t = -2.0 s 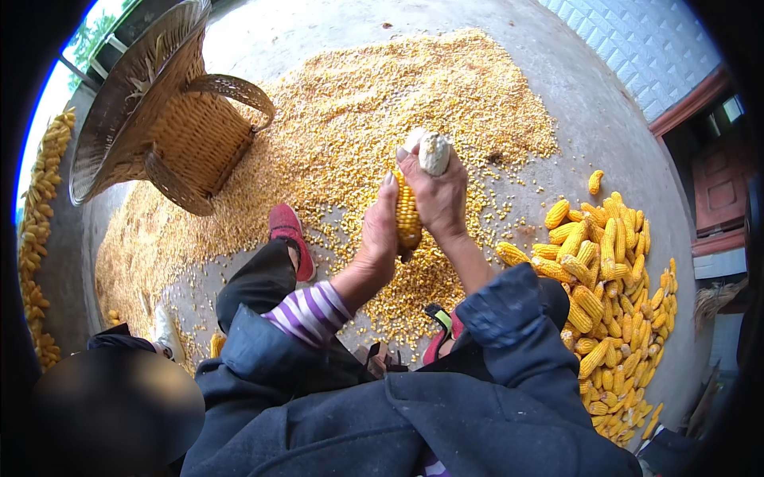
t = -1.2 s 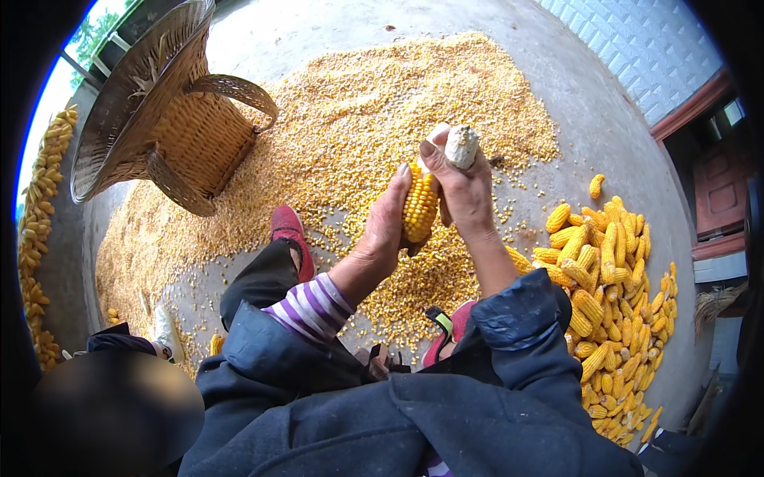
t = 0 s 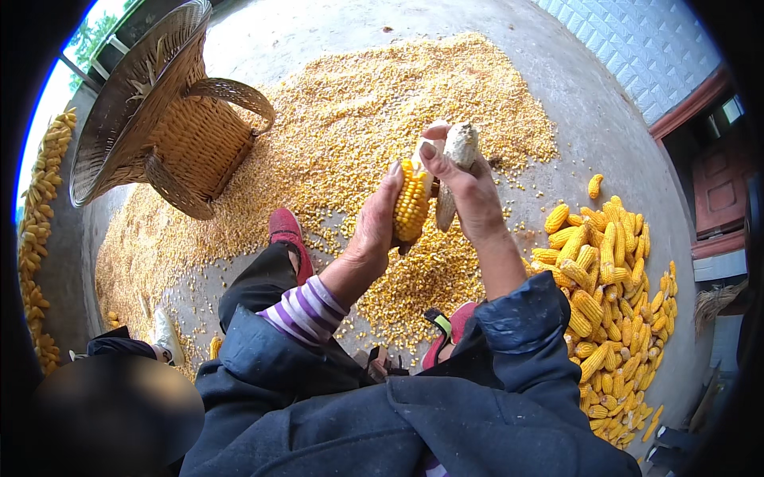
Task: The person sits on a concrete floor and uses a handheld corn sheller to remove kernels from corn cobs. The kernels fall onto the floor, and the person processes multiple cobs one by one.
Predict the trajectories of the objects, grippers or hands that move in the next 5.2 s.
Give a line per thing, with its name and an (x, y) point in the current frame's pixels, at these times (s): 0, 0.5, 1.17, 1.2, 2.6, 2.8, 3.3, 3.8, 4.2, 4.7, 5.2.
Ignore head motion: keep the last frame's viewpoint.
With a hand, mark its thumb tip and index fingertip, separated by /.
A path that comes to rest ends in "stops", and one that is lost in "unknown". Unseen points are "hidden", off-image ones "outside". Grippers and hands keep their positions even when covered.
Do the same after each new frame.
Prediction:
bare white corn cob: (456, 169) (457, 162) (467, 158) (461, 158) (438, 182) (453, 172) (440, 187) (449, 183) (442, 188) (445, 184) (462, 171)
left hand: (393, 163)/(421, 188) (396, 167)/(427, 192) (435, 203)/(437, 204) (440, 219)/(434, 206) (429, 227)/(421, 205) (432, 236)/(425, 223) (425, 233)/(417, 227) (423, 216)/(415, 191) (424, 232)/(416, 222) (421, 216)/(406, 191) (437, 242)/(430, 227)
right hand: (421, 154)/(427, 139) (420, 145)/(432, 141) (427, 144)/(439, 135) (425, 149)/(435, 133) (397, 179)/(411, 165) (413, 164)/(426, 155) (401, 181)/(412, 168) (411, 179)/(411, 150) (407, 181)/(416, 170) (408, 167)/(414, 145) (428, 161)/(435, 147)

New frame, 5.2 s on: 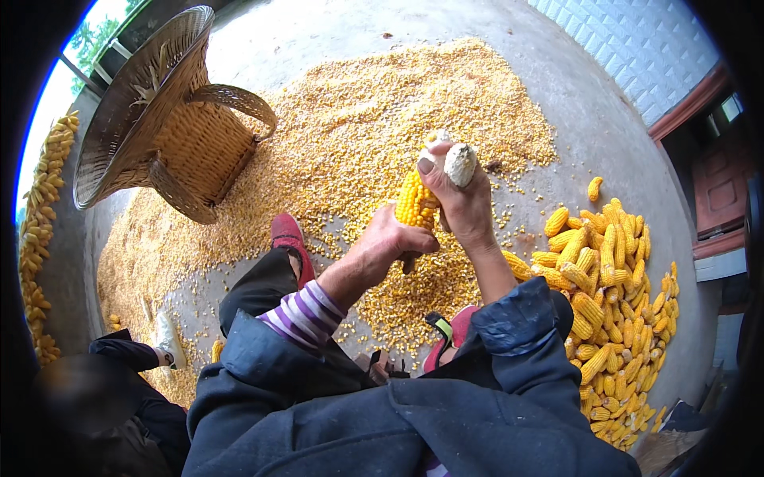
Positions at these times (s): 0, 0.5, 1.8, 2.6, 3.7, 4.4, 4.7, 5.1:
partly shelled yellow corn ear: (419, 193) (421, 197) (412, 188) (413, 183) (423, 191) (414, 180) (414, 197) (416, 171)
bare white corn cob: (458, 175) (464, 171) (440, 190) (457, 179) (463, 167) (437, 191) (449, 186) (418, 185)
left hand: (435, 245)/(428, 231) (439, 260)/(432, 251) (430, 225)/(420, 207) (434, 223)/(423, 206) (432, 247)/(430, 229) (436, 231)/(430, 220) (427, 249)/(427, 234) (422, 224)/(418, 207)
right hand: (425, 166)/(432, 152) (425, 158)/(437, 157) (398, 196)/(400, 168) (416, 179)/(419, 141) (423, 166)/(432, 148) (393, 204)/(397, 169) (405, 182)/(421, 168) (393, 189)/(401, 163)

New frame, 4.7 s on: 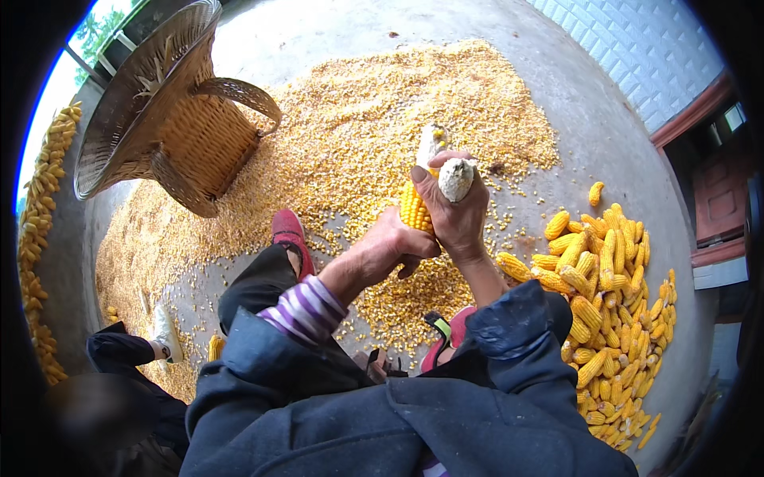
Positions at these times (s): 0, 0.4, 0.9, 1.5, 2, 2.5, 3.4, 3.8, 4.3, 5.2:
partly shelled yellow corn ear: (419, 196) (422, 170) (429, 184) (455, 215) (440, 201) (433, 193) (423, 198) (422, 198) (431, 191) (435, 182)
bare white corn cob: (455, 186) (424, 184) (489, 170) (508, 165) (490, 173) (489, 176) (447, 181) (444, 190) (471, 174) (437, 182)
left hand: (431, 248)/(431, 233) (425, 223)/(423, 206) (437, 256)/(428, 244) (429, 286)/(433, 260) (417, 241)/(409, 227) (421, 247)/(414, 233) (421, 228)/(410, 215) (419, 223)/(406, 211) (443, 240)/(436, 231) (423, 216)/(411, 209)
right hand: (411, 180)/(427, 167) (399, 187)/(408, 161) (470, 145)/(476, 123) (483, 139)/(488, 142) (474, 140)/(474, 136) (481, 142)/(473, 130) (413, 174)/(421, 155) (410, 183)/(414, 156) (427, 168)/(442, 153) (405, 176)/(420, 168)

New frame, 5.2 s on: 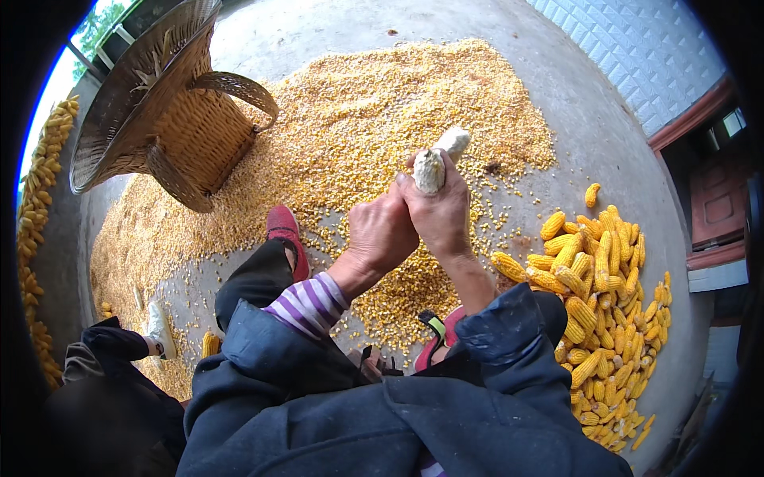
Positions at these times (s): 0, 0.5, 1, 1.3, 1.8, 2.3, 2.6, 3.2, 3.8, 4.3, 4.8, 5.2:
partly shelled yellow corn ear: (427, 179) (430, 202) (371, 175) (402, 224) (411, 213) (410, 215) (414, 223) (411, 195) (411, 199) (418, 187) (402, 220) (422, 215)
bare white corn cob: (430, 179) (485, 165) (458, 173) (464, 179) (446, 189) (458, 200) (447, 209) (461, 193) (440, 172) (459, 169) (458, 195) (452, 203)
left hand: (416, 214)/(404, 206) (427, 252)/(427, 231) (384, 181)/(389, 170) (431, 227)/(425, 226) (418, 228)/(409, 226) (414, 240)/(408, 235) (404, 242)/(400, 243) (405, 219)/(404, 182) (416, 212)/(416, 195) (415, 199)/(416, 184) (426, 242)/(429, 237) (421, 233)/(423, 209)
right hand: (397, 173)/(413, 165) (445, 160)/(452, 133) (435, 170)/(431, 153) (427, 178)/(429, 151) (412, 179)/(419, 168) (430, 175)/(427, 173) (414, 189)/(418, 188) (434, 169)/(435, 165) (408, 173)/(424, 171) (436, 141)/(438, 148) (418, 204)/(419, 182) (432, 161)/(433, 171)

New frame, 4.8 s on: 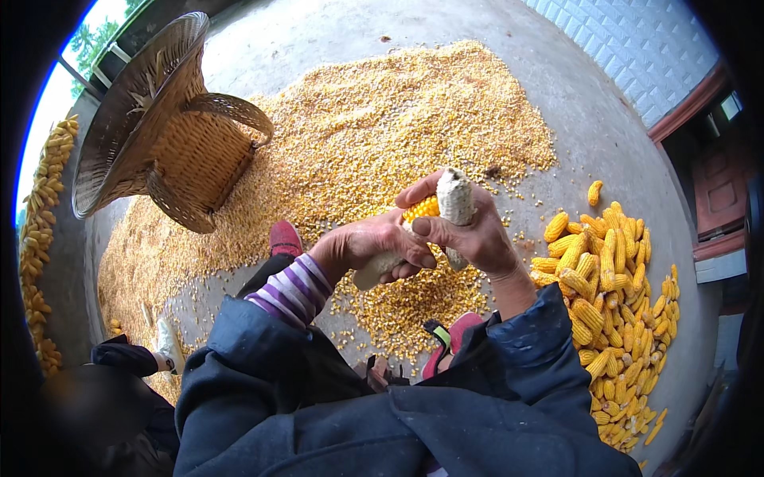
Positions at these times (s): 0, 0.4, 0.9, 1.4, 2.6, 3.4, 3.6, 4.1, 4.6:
partly shelled yellow corn ear: (400, 238) (421, 230) (408, 226) (414, 222) (418, 206) (402, 231) (411, 234) (405, 223) (433, 243)
bare white corn cob: (455, 212) (451, 217) (473, 201) (446, 201) (459, 205) (448, 203) (450, 203) (463, 199) (452, 191)
left hand: (425, 258)/(429, 253) (422, 247)/(424, 222) (435, 247)/(429, 235) (425, 239)/(429, 211) (410, 215)/(408, 204) (425, 242)/(426, 229) (422, 248)/(429, 223) (415, 242)/(417, 233) (417, 250)/(426, 229)
right hand: (414, 223)/(415, 201) (429, 176)/(431, 185) (454, 167)/(448, 165) (416, 186)/(428, 186) (423, 182)/(427, 183) (418, 189)/(419, 183) (419, 184)/(424, 186) (440, 168)/(437, 168) (418, 181)/(431, 196)

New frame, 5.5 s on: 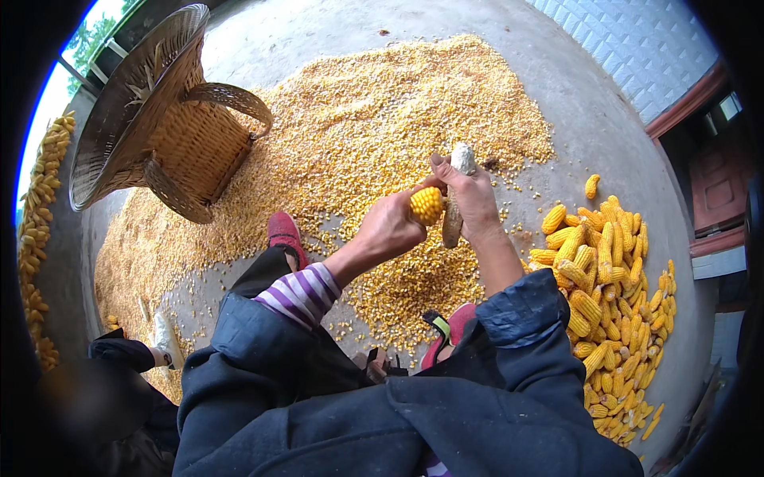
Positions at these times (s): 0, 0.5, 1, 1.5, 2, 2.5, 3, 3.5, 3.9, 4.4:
partly shelled yellow corn ear: (421, 209) (410, 221) (417, 210) (414, 214) (411, 203) (421, 208) (424, 204) (422, 198) (426, 204) (430, 202)
bare white corn cob: (457, 193) (435, 199) (462, 193) (434, 202) (439, 202) (455, 177) (463, 184) (466, 185) (469, 182) (469, 180)
left hand: (419, 229)/(424, 215) (426, 238)/(415, 226) (429, 226)/(427, 206) (417, 236)/(404, 216) (411, 225)/(394, 205) (429, 235)/(424, 230) (411, 227)/(411, 218) (407, 223)/(408, 214) (421, 236)/(420, 227) (426, 236)/(423, 229)
right hand: (430, 161)/(433, 167) (406, 179)/(413, 188) (445, 155)/(437, 159) (409, 176)/(414, 189) (416, 171)/(418, 180) (427, 157)/(431, 158) (437, 155)/(438, 160) (443, 153)/(439, 155) (450, 147)/(448, 156) (450, 145)/(450, 156)

